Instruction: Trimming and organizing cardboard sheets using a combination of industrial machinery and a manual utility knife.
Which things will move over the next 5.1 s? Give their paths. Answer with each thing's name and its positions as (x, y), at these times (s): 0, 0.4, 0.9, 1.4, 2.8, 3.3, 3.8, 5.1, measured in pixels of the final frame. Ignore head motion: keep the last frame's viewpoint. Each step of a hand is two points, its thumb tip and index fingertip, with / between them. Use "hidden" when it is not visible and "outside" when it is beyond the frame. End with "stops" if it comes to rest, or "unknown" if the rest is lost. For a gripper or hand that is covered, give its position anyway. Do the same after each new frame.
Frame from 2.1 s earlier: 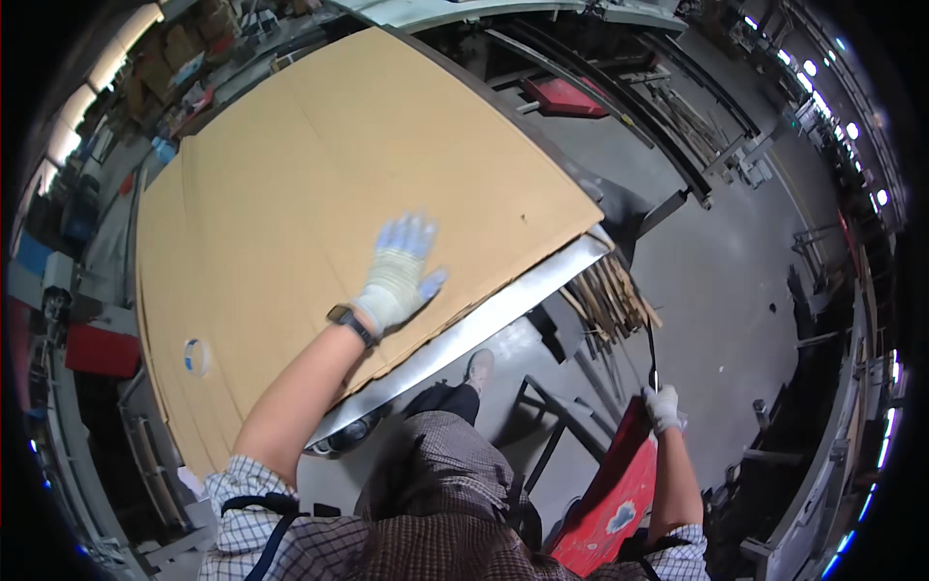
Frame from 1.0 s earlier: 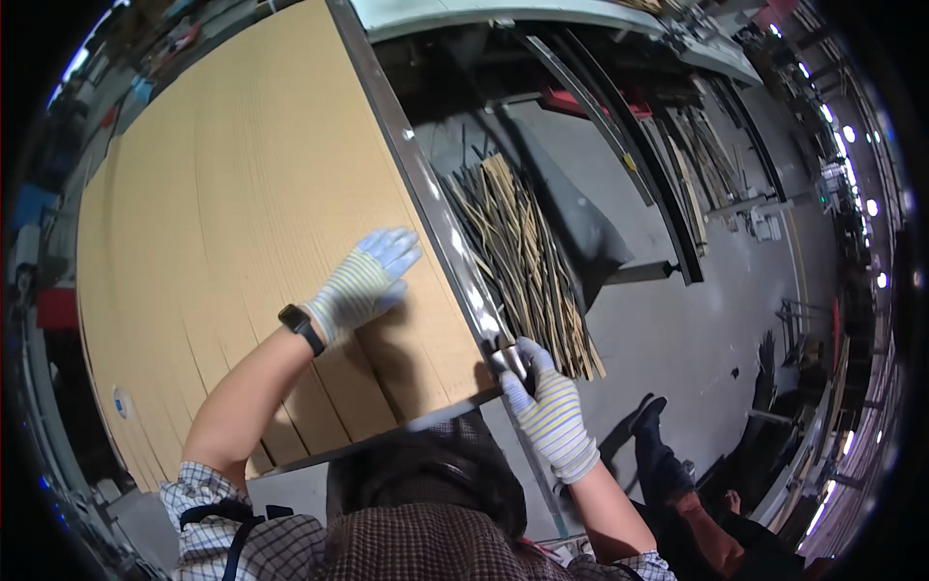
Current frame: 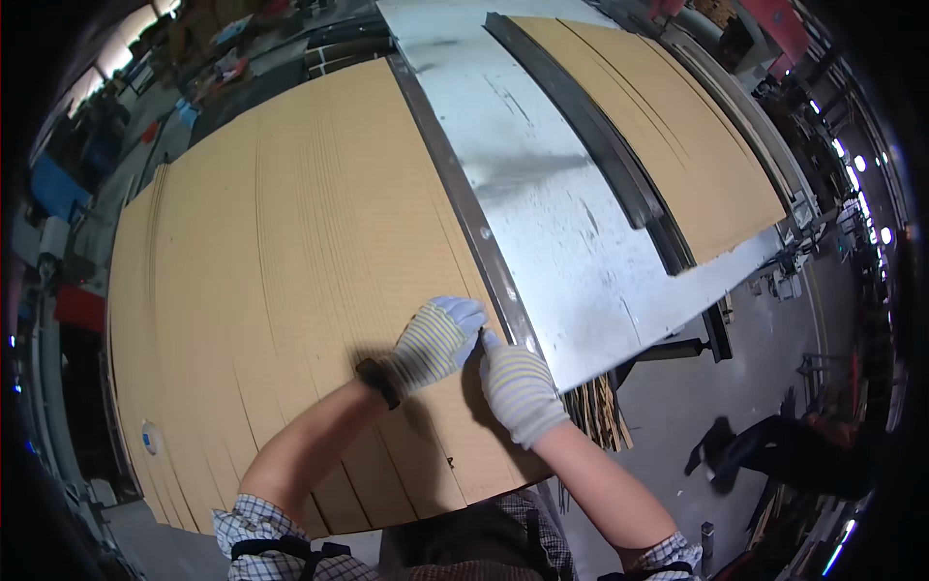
long knife with metal handle: (483, 334) (485, 319) (503, 324) (519, 347) (542, 453) hidden hidden (515, 531)
left hand: (473, 334)/(484, 315) (463, 316)/(474, 296) (456, 294)/(470, 274) (458, 285)/(469, 276) (457, 304)/(478, 291) (456, 304)/(476, 293) (483, 389)/(504, 380) (482, 372)/(495, 367)
right hand: (488, 363)/(492, 345) (498, 330)/(499, 322) (524, 348)/(522, 327) (545, 395)/(543, 355) (565, 515)/(571, 471) (528, 421)/(524, 391) (526, 428)/(525, 410) (530, 552)/(542, 545)

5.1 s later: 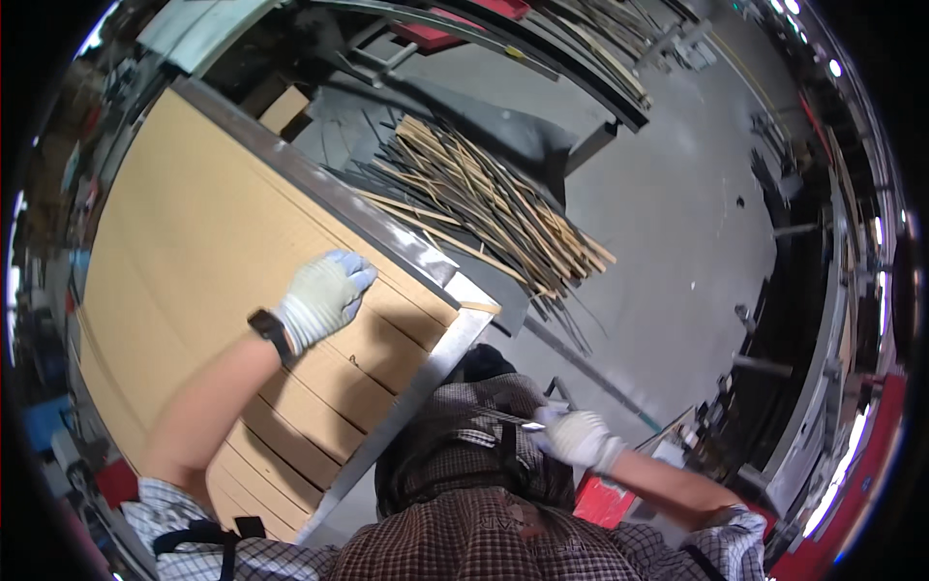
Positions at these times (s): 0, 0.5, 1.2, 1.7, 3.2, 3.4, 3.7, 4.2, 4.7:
long knife with metal handle: (508, 418) (238, 374) (238, 374) (238, 374) (238, 374) (238, 374) (238, 374) (226, 378) (222, 451)
long square metal tube: (319, 182) (319, 182) (319, 182) (319, 182) (319, 182) (263, 158) (264, 176) hidden hidden
cardboard edge offcuts: (308, 208) (308, 208) (335, 200) (427, 263) hidden hidden hidden hidden hidden
left hand: (357, 282)/(367, 269) (368, 302)/(378, 273) (379, 303)/(383, 281) (381, 306)/(390, 279) (326, 321)/(335, 294) (336, 320)/(340, 294) (344, 314)/(349, 293) (379, 465)/(371, 445) (221, 543)/(200, 534)
right hand: (532, 435)/(543, 422) (430, 249)/(451, 264) (382, 264)/(416, 248) (566, 416)/(550, 355) (450, 331)/(443, 331) (304, 210)/(314, 185) (324, 238)/(316, 193) (249, 389)/(233, 367) (242, 435)/(224, 417)

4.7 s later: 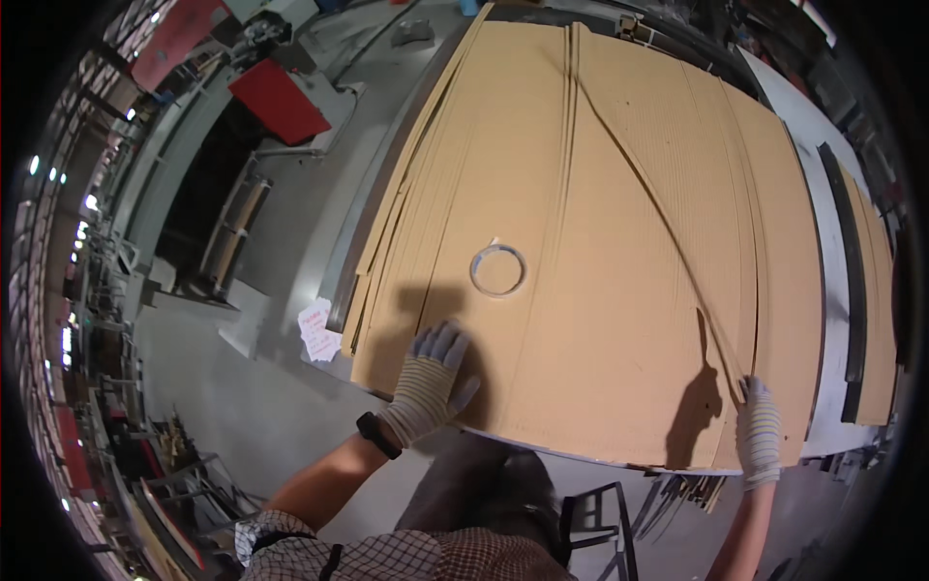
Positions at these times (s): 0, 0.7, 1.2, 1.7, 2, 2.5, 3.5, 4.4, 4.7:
long knife with metal handle: (705, 381) (578, 396) (626, 389) (565, 491) (517, 542) (488, 561) (483, 561) (615, 502) (615, 502)
roll of tape: (496, 269) (496, 269) (606, 407) (675, 475) stops
pair of thin cardboard strips: (660, 215) (741, 430) stops
wide slit cardboard band: hidden (556, 412) (556, 412) (556, 412) (556, 412) (556, 412) (556, 412) (556, 412) (535, 425)
left hand: (471, 380)/(466, 335) (389, 320)/(384, 281) (440, 411)/(438, 372) (446, 506)/(447, 494) (460, 486)/(455, 479) (507, 472)/(527, 429) (512, 461)/(525, 431) (465, 498)/(470, 476) (491, 491)/(498, 480)
right hand: (751, 411)/(753, 385) (556, 436)/(568, 430) (593, 424)/(601, 411) (541, 518)/(541, 517) (500, 568)/(522, 558) outside/(492, 575) outside/(488, 573) (527, 559)/(538, 553) (504, 512)/(500, 504)

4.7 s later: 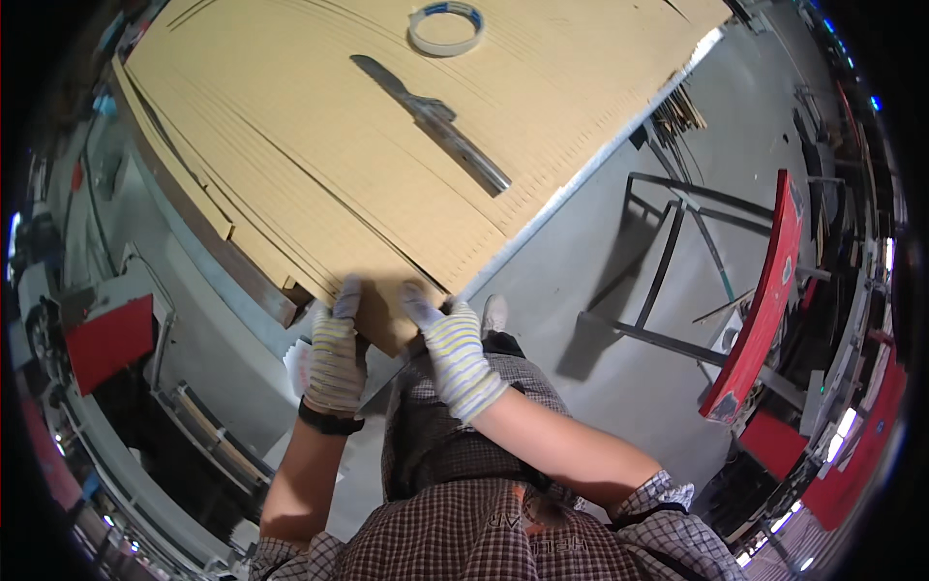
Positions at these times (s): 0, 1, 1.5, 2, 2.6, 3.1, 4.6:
long knife with metal handle: (431, 121) (431, 121) (431, 121) (431, 121) (392, 216) (407, 225) (462, 386)
bundle of long cardboard strips: (261, 203) (296, 262) (328, 289) (329, 264) (277, 248) stops
wide slit cardboard band: (298, 196) (335, 262) (356, 266) (363, 234) (325, 235) stops
left hand: (350, 288)/(358, 274) (410, 383)/(392, 362) (425, 393)/(383, 363) (435, 349)/(412, 336) (285, 288)/(256, 265) (297, 318)/(278, 304) (366, 278)/(353, 266)
right hand: (405, 290)/(415, 292) (450, 366)/(469, 319) (478, 367)/(490, 319) (503, 318)/(514, 295) (425, 279)/(419, 228) (440, 310)/(446, 267) (548, 460)/(509, 417)

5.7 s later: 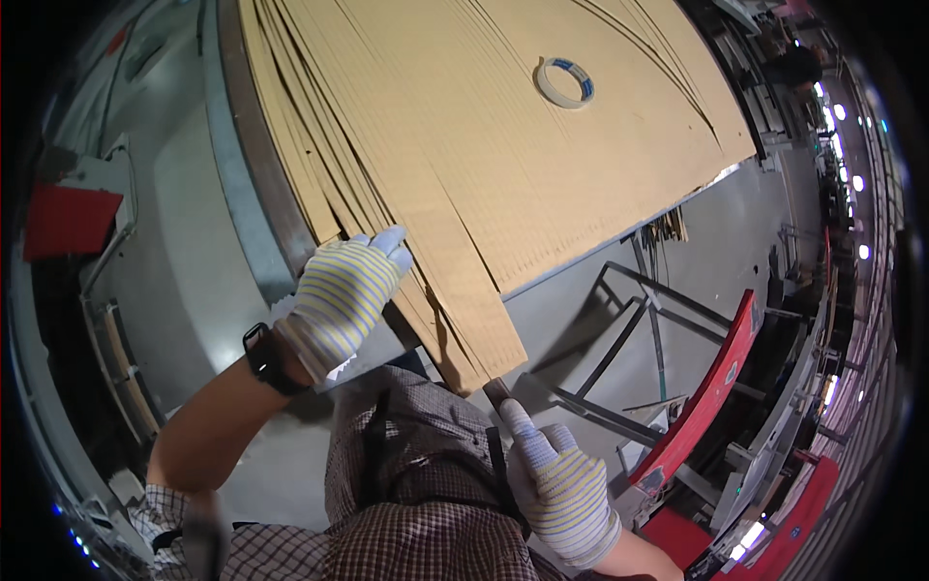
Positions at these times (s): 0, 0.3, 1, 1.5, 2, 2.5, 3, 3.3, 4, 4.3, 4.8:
long knife with metal handle: (489, 381) (483, 374) (489, 356) (484, 345) (491, 342) (475, 339) (476, 364) (455, 283) (517, 382) (494, 378) (497, 288)
left hand: (384, 285)/(392, 258) (384, 308)/(399, 262) (380, 289)/(401, 258) (367, 292)/(393, 268) (381, 296)/(409, 265) (395, 308)/(413, 264) (415, 257)/(406, 244) (426, 254)/(427, 243) (452, 287)/(433, 212) (432, 280)/(415, 204) (426, 275)/(418, 230)
right hand: (513, 462)/(512, 401) (516, 465)/(510, 414) (530, 474)/(520, 412) (514, 455)/(489, 386) (531, 471)/(525, 403) (515, 435)/(502, 367) (524, 448)/(510, 388) (467, 321)/(467, 279) (514, 404)/(536, 403) (500, 388)/(507, 385) (507, 463)/(514, 457)

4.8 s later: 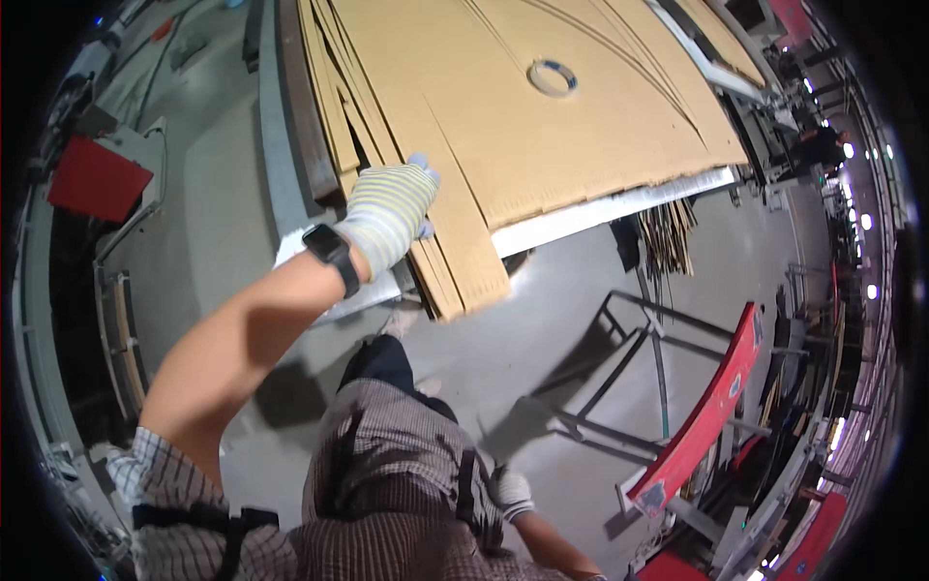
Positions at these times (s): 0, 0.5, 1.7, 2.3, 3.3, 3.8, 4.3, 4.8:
long knife with metal handle: (485, 248) (489, 124) stops
bundle of long cardboard strips: (377, 145) (371, 158) (459, 391) (656, 176) (569, 28) stops
narrow cardboard edge strips: (332, 116) (332, 116) (332, 116) (332, 116) (305, 67) (310, 71) (309, 63) (318, 83)
left hand: (419, 224)/(416, 183) (435, 280)/(442, 275) (439, 352)/(457, 339) (640, 367)/(612, 277) (334, 226)/(346, 221) (337, 185)/(360, 202) (316, 162)/(334, 170) (357, 201)/(377, 203)
right hand: (494, 468)/(502, 463) (493, 275)/(513, 273) (526, 571)/(533, 538) (587, 449)/(616, 403) (347, 201)/(370, 174) (350, 210)/(362, 187) (344, 165)/(362, 145) (360, 205)/(372, 181)

